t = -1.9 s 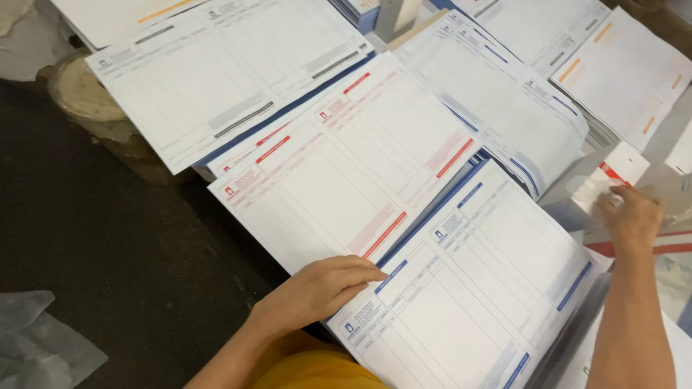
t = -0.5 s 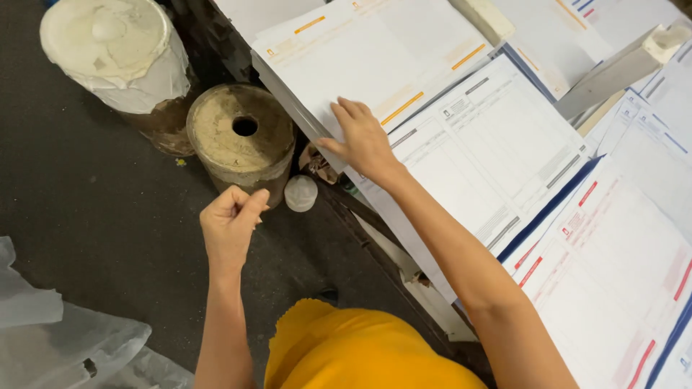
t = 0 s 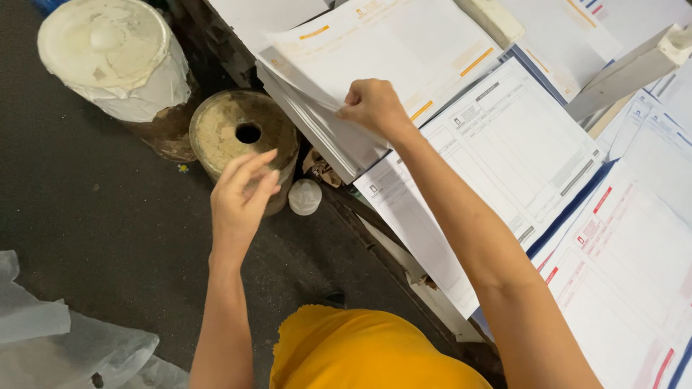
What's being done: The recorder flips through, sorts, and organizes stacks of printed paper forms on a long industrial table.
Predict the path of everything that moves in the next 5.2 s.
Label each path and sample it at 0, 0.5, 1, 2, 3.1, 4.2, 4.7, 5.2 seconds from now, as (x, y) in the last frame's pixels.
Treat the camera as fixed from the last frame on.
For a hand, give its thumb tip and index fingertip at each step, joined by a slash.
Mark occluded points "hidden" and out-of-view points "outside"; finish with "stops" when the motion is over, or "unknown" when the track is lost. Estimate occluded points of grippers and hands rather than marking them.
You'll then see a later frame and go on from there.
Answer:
set of printed forms with orange top sheet: (384, 56) (460, 84) (543, 194) outside (612, 308) outside outside outside
set of printed forms with orange top sheet: hidden (340, 88) (335, 53) (448, 148) (439, 166) (532, 268) (565, 306) (548, 268)
left hand: (269, 170)/(272, 150) (315, 136)/(328, 132) (301, 61)/(301, 51) (403, 231)/(409, 222) (401, 199)/(396, 187) (551, 320)/(548, 322) (532, 350)/(544, 341) (494, 305)/(491, 296)
right hand: (343, 109)/(350, 107) (486, 50)/(490, 54) (418, 269)/(432, 244) (637, 354)/(643, 334) (554, 361)/(562, 382) outside outside outside

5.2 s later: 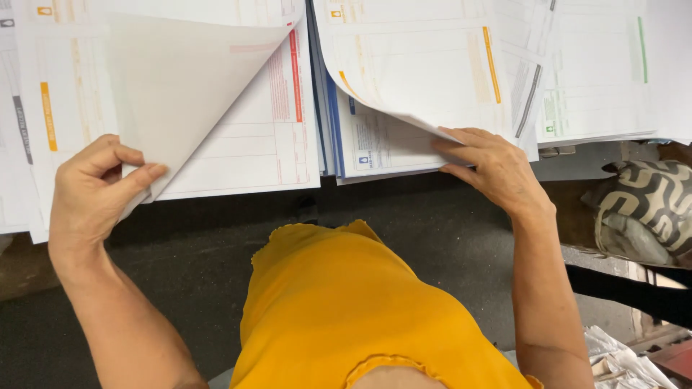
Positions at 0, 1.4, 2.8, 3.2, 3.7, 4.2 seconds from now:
set of printed forms with orange top sheet: (422, 59) outside (573, 55) (566, 67) outside (612, 18)
set of printed forms with orange top sheet: (162, 92) (419, 79) (408, 85) (452, 72) (510, 85) (512, 126)
left hand: (163, 170)/(150, 166) (436, 158)/(430, 155) (410, 108)/(381, 90) (460, 112)/(447, 79) (536, 161)/(539, 155) (568, 143)/(569, 136)
right hand: (446, 170)/(442, 148) outside (590, 133)/(587, 128) (576, 143)/(585, 131) outside (642, 121)/(618, 106)

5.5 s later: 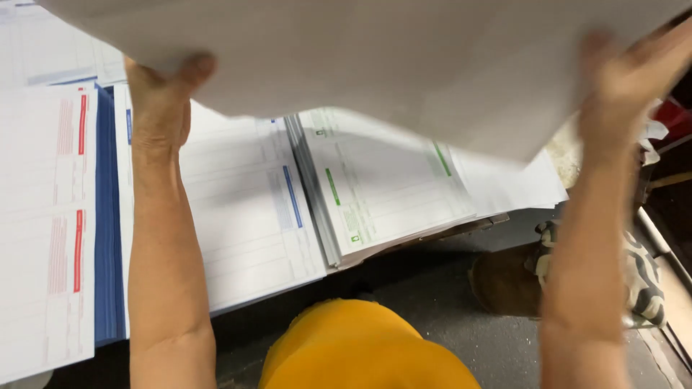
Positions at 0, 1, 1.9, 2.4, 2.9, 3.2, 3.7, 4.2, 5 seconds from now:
set of printed forms with orange top sheet: (378, 59) (366, 83) (395, 76) (459, 142) (482, 126) (488, 146) hidden hidden hidden
left hand: (215, 73)/(181, 30) (230, 91)/(186, 38) (250, 139)/(188, 97) (368, 179)/(375, 164) (360, 212)/(367, 197) (276, 258)/(281, 240) outside outside outside
right hand: (560, 77)/outside (520, 103)/(545, 81) (495, 115)/(505, 98) (521, 198)/(534, 189) (515, 172)/(557, 158) (441, 145)/(446, 137) (141, 274)/(138, 274) outside outside

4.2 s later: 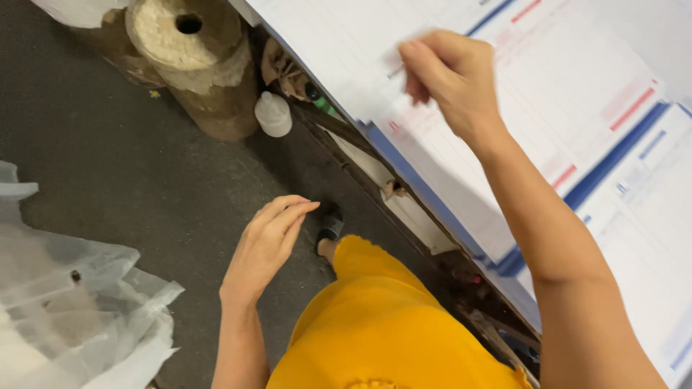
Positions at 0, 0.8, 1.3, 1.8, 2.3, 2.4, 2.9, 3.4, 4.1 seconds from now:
set of printed forms with orange top sheet: hidden outside outside outside outside outside outside (524, 104) (567, 156)
left hand: (301, 215)/(311, 201) (205, 42)/(218, 37) outside outside outside outside outside (311, 50)/(317, 49) (407, 51)/(431, 22)
right hand: (406, 52)/(401, 64) outside outside (307, 19)/(308, 18) (323, 77)/(333, 78) (325, 81)/(337, 88) (428, 44)/(494, 6) (456, 189)/(442, 194) (457, 229)/(473, 236)

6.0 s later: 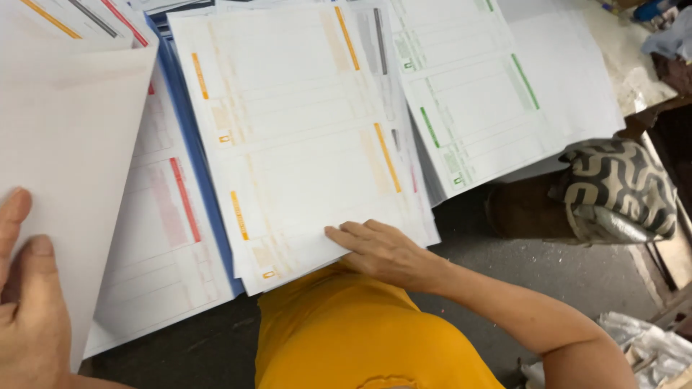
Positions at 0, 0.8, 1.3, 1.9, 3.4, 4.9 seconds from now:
set of printed forms with orange top sheet: (297, 140) (319, 120) (431, 65) (415, 121) (595, 43) outside
set of printed forms with orange top sheet: (65, 151) (145, 181) (256, 172) (282, 156) (382, 104) hidden
left hand: (39, 238)/(26, 203) (141, 216)/(139, 177) (321, 246)/(335, 229) (352, 235)/(345, 231) (431, 192)/(441, 177) outside
right hand: (350, 265)/(348, 258) (357, 210)/(367, 202) (473, 45)/outside (501, 173)/(492, 171) (616, 85)/(644, 44) (677, 8)/outside

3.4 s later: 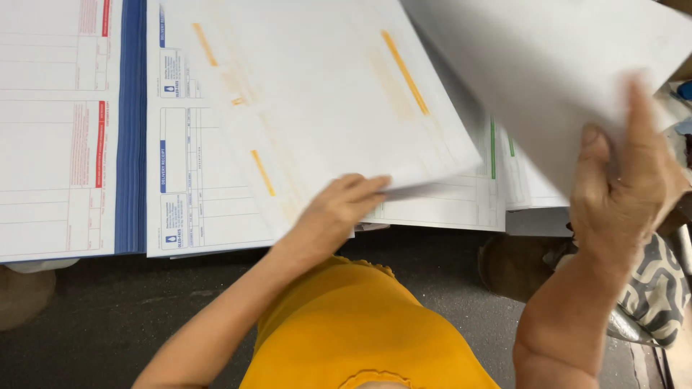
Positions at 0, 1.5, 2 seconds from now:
set of printed forms with orange top sheet: (551, 76) (532, 19) (499, 32)
left hand: (362, 207)/(377, 194) outside outside
right hand: (573, 131)/(603, 86) (681, 54)/outside (666, 102)/outside

